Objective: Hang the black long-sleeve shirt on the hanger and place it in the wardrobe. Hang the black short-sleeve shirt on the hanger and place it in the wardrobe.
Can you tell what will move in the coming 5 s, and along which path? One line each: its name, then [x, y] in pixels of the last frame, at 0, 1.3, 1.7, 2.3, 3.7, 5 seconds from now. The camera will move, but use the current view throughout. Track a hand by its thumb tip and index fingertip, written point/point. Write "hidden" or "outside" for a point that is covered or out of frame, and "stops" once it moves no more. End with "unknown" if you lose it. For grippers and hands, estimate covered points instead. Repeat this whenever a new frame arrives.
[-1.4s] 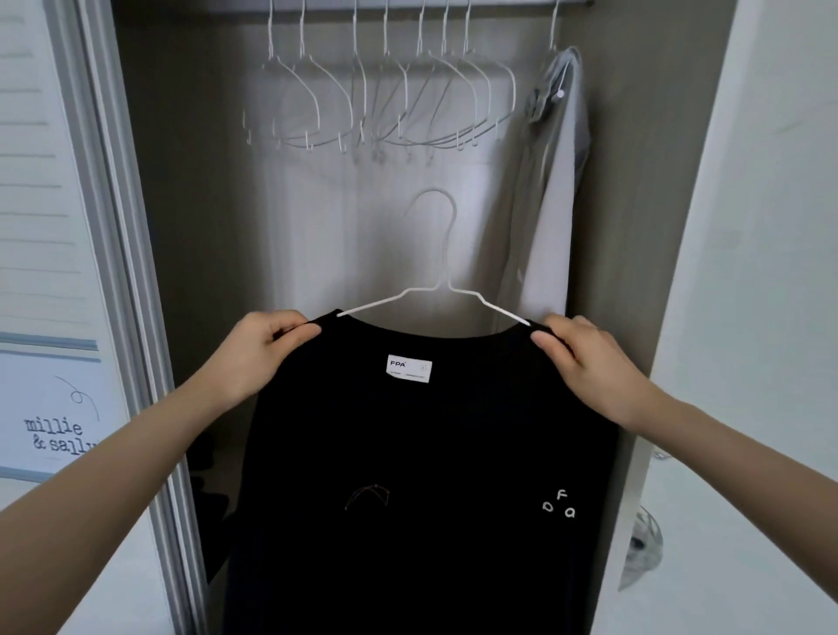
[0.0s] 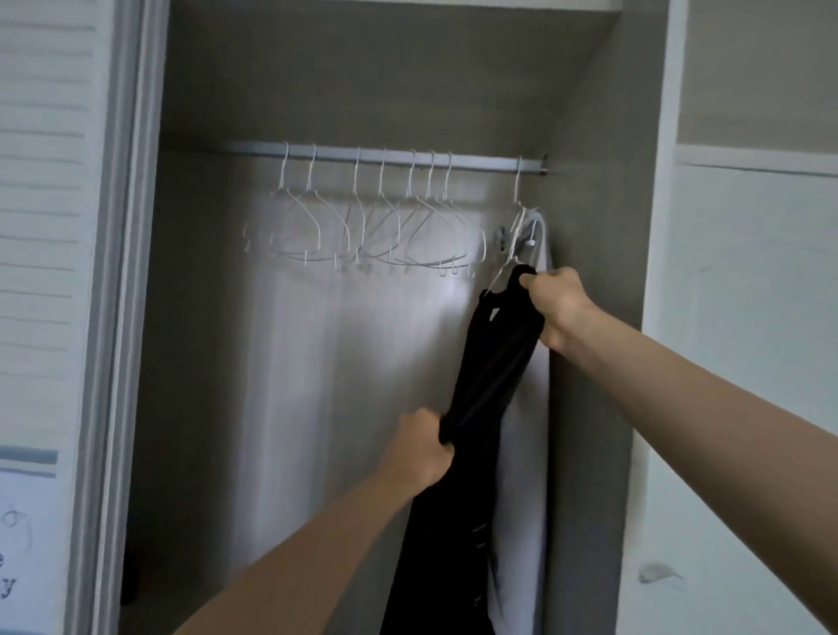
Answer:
black long-sleeve shirt: [469, 458] [474, 346] [460, 395] [472, 426] stops
white wire hanger: [511, 262] [481, 204] [479, 203] [479, 203] hidden hidden
left hand: [445, 443]/[452, 437] [464, 353]/[468, 347] [437, 405]/[439, 406] [338, 546]/[356, 546] unknown
right hand: [521, 281]/[522, 277] [506, 219]/[511, 222] [474, 316]/[476, 272] [420, 496]/[426, 457] unknown

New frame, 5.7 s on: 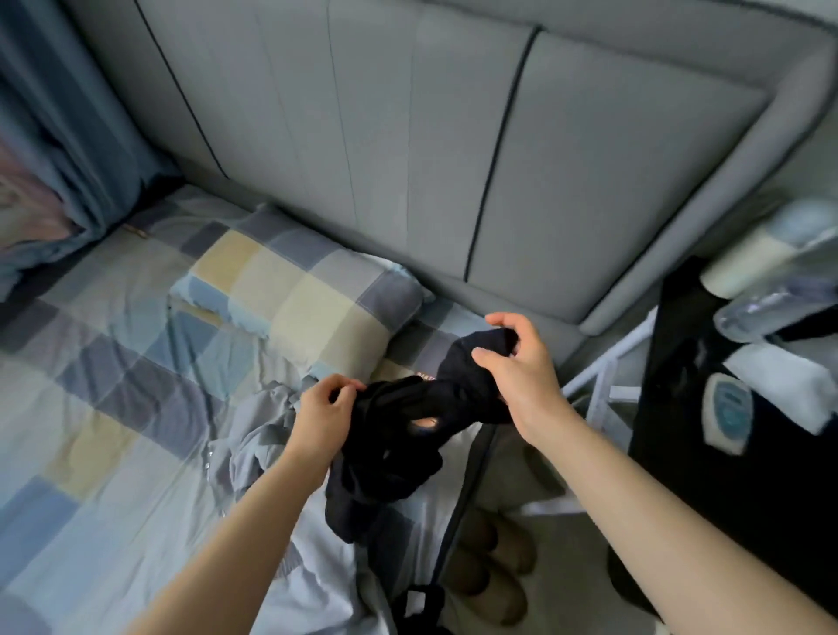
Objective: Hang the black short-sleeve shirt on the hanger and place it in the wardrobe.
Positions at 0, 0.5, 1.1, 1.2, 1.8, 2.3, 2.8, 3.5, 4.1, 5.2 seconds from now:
black short-sleeve shirt: [406, 432] outside hidden hidden hidden hidden hidden hidden hidden hidden
left hand: [350, 387]/[368, 392] outside unknown
right hand: [475, 352]/[483, 320] outside unknown

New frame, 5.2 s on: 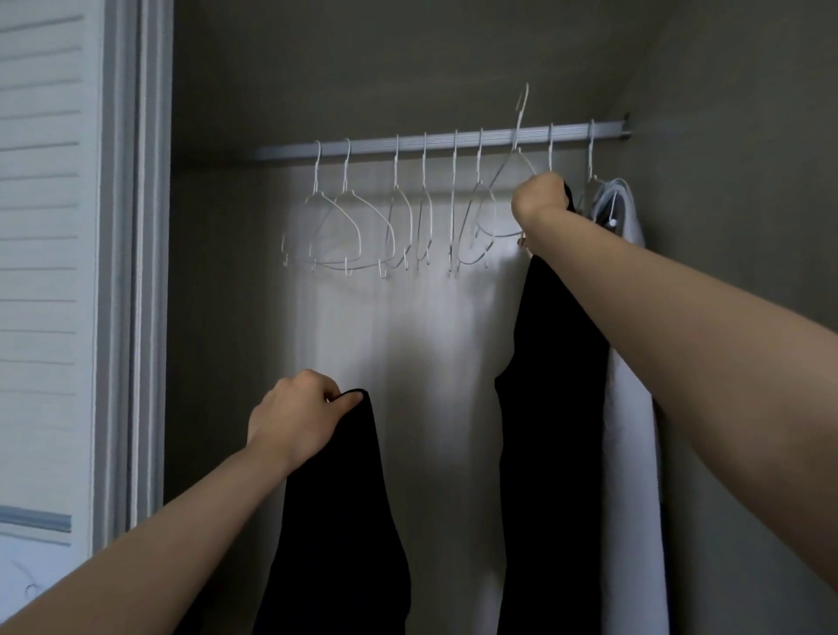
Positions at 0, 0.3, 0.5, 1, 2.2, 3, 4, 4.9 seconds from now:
black short-sleeve shirt: [338, 537] [329, 570] [315, 583] outside outside outside outside outside
white wire hanger: [513, 170] [531, 210] [532, 279] [386, 424] [358, 509] [371, 457] [377, 450] [430, 448]
left hand: [360, 388]/[337, 421] [353, 404]/[332, 438] [343, 407]/[324, 441] [290, 465]/[277, 481] [243, 485]/[245, 478] [323, 424]/[311, 446] [325, 439]/[312, 464] [319, 473]/[312, 497]
right hand: [509, 212]/[507, 209] [535, 230]/[531, 236] [535, 285]/[518, 302] [534, 409]/[506, 440] [524, 546]/[509, 592] [527, 513]/[510, 555] [543, 606]/[518, 599] [537, 501]/[518, 472]

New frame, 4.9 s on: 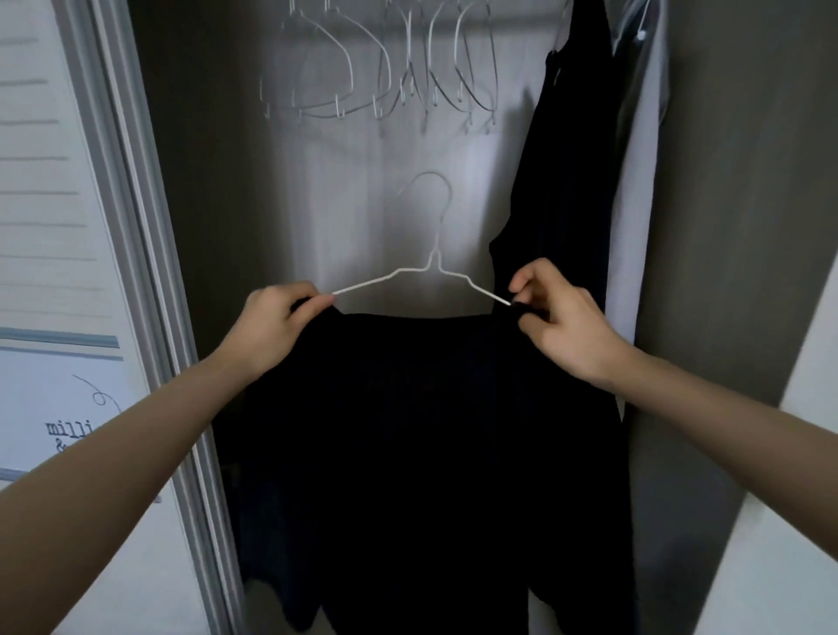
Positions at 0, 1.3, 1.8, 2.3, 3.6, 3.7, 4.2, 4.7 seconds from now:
black short-sleeve shirt: [432, 478] [380, 456] [400, 404] [503, 361] [486, 193] [488, 196] [484, 242] [474, 268]
white wire hanger: [432, 271] [392, 275] [389, 212] [441, 150] outside outside outside outside
left hand: [331, 297]/[327, 319] [299, 291]/[291, 314] [319, 253]/[328, 266] [381, 253]/[387, 248] [459, 182]/[467, 171] [460, 187]/[470, 174] [477, 227]/[476, 209] [421, 322]/[431, 311]
right hand: [526, 314]/[511, 291] [489, 322]/[472, 315] [501, 267]/[518, 299] [576, 187]/[566, 215] outside outside [513, 100]/[511, 20] [462, 252]/[465, 173]

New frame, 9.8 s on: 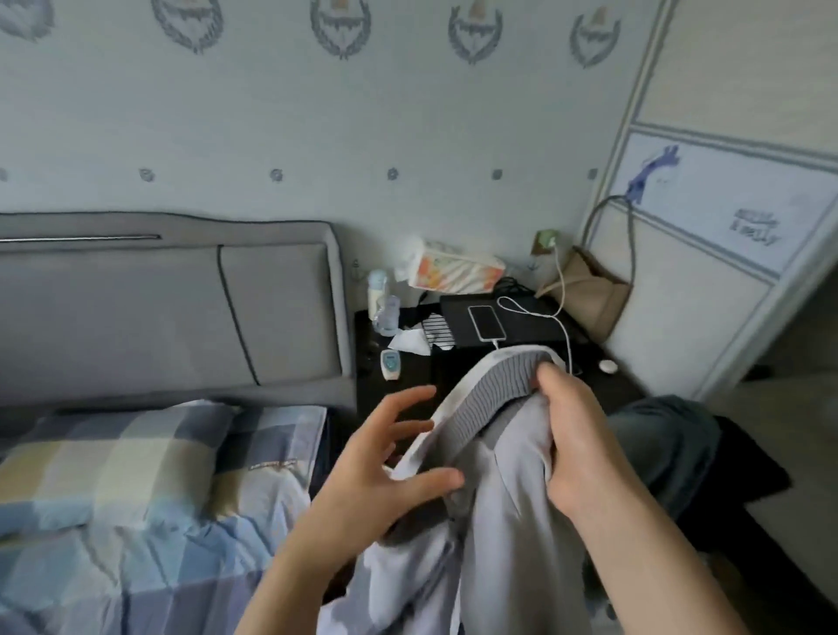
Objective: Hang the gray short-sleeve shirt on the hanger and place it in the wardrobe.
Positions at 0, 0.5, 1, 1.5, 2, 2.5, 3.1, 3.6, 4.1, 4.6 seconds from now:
gray shirt with ribbed trim: [484, 511] outside outside outside outside outside outside outside outside outside
left hand: [462, 478]/[442, 399] [744, 550]/[764, 587] outside outside outside [832, 568]/[824, 575] outside outside outside outside
right hand: [522, 365]/[499, 375] outside outside outside outside outside outside outside outside unknown

